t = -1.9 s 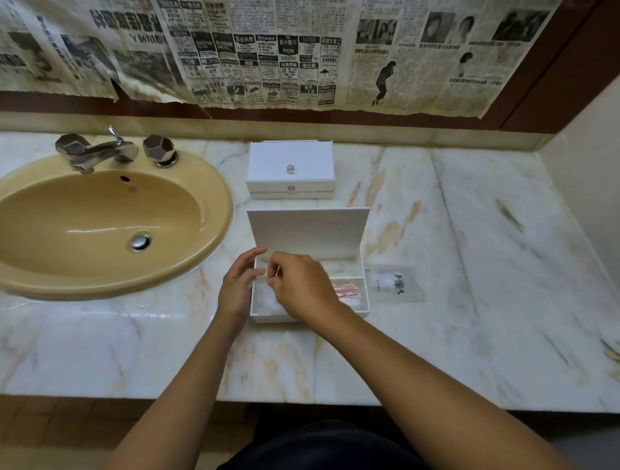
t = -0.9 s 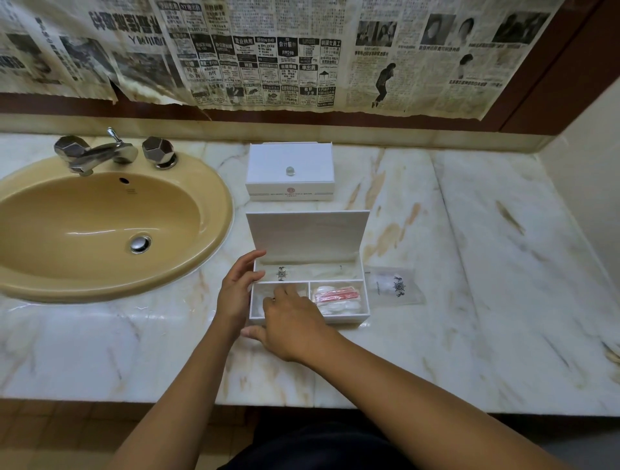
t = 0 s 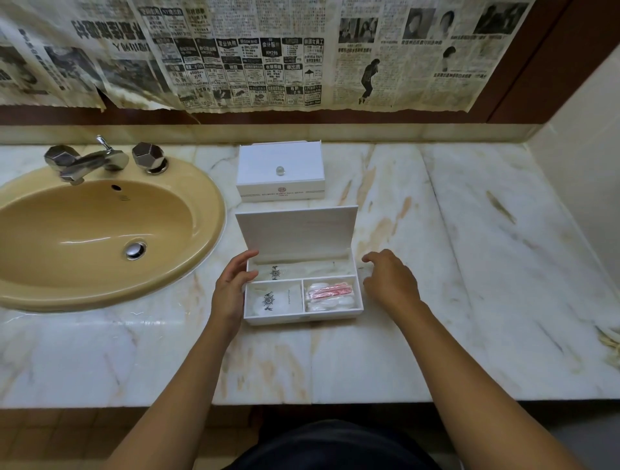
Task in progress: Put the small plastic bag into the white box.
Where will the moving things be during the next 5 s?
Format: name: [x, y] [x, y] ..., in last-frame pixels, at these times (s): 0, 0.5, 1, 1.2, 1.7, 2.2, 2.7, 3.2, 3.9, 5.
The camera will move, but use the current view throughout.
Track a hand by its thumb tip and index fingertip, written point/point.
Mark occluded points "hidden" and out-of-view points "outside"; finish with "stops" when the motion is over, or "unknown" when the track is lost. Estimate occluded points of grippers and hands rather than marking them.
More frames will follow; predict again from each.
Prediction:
small plastic bag with white contents: [376, 276] [368, 271] [324, 264] [263, 296] [254, 303] [257, 301] [262, 299] [276, 300] [276, 300] hidden
small plastic bag with pink contents: hidden hidden hidden [384, 278] [384, 278] [384, 278] [384, 278] [377, 273] [368, 267] [257, 301]
right hand: [376, 275]/[365, 257] [373, 266]/[373, 271] [323, 239]/[319, 240] [261, 273]/[263, 276] [260, 294]/[246, 284] [244, 323]/[267, 300] [246, 300]/[259, 284] [365, 239]/[357, 234] [374, 268]/[374, 262] [264, 286]/[257, 274]

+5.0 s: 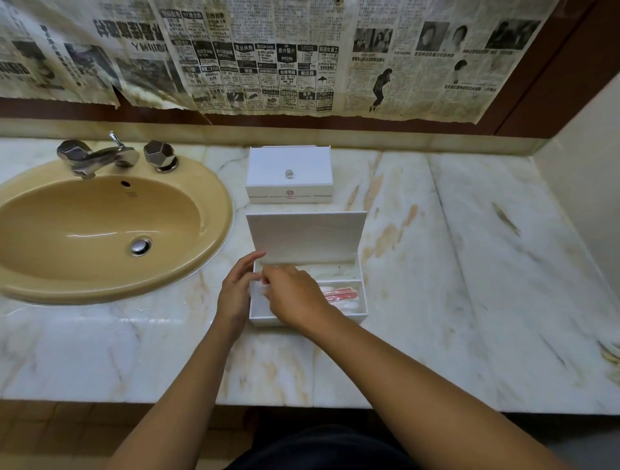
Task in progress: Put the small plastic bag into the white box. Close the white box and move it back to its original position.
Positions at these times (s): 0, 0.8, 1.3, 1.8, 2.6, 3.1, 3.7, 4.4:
white hinged box with compartments: [308, 282] [308, 282] [308, 282] [307, 282] [308, 286] [310, 287] [306, 286] [355, 240]
small plastic bag with pink contents: [263, 301] [260, 299] [260, 302] [282, 305] [282, 305] hidden hidden hidden
left hand: [261, 277]/[269, 253] [259, 273]/[267, 252] [261, 275]/[267, 252] [252, 278]/[255, 252] [248, 266]/[258, 256] [268, 277]/[260, 256] [271, 274]/[262, 258] [324, 224]/[315, 210]
right hand: [270, 287]/[264, 275] [251, 303]/[269, 289] [237, 337]/[266, 298] [276, 237]/[271, 228] [305, 290]/[287, 284] [284, 301]/[286, 285] [332, 270]/[361, 245] [386, 219]/[410, 201]

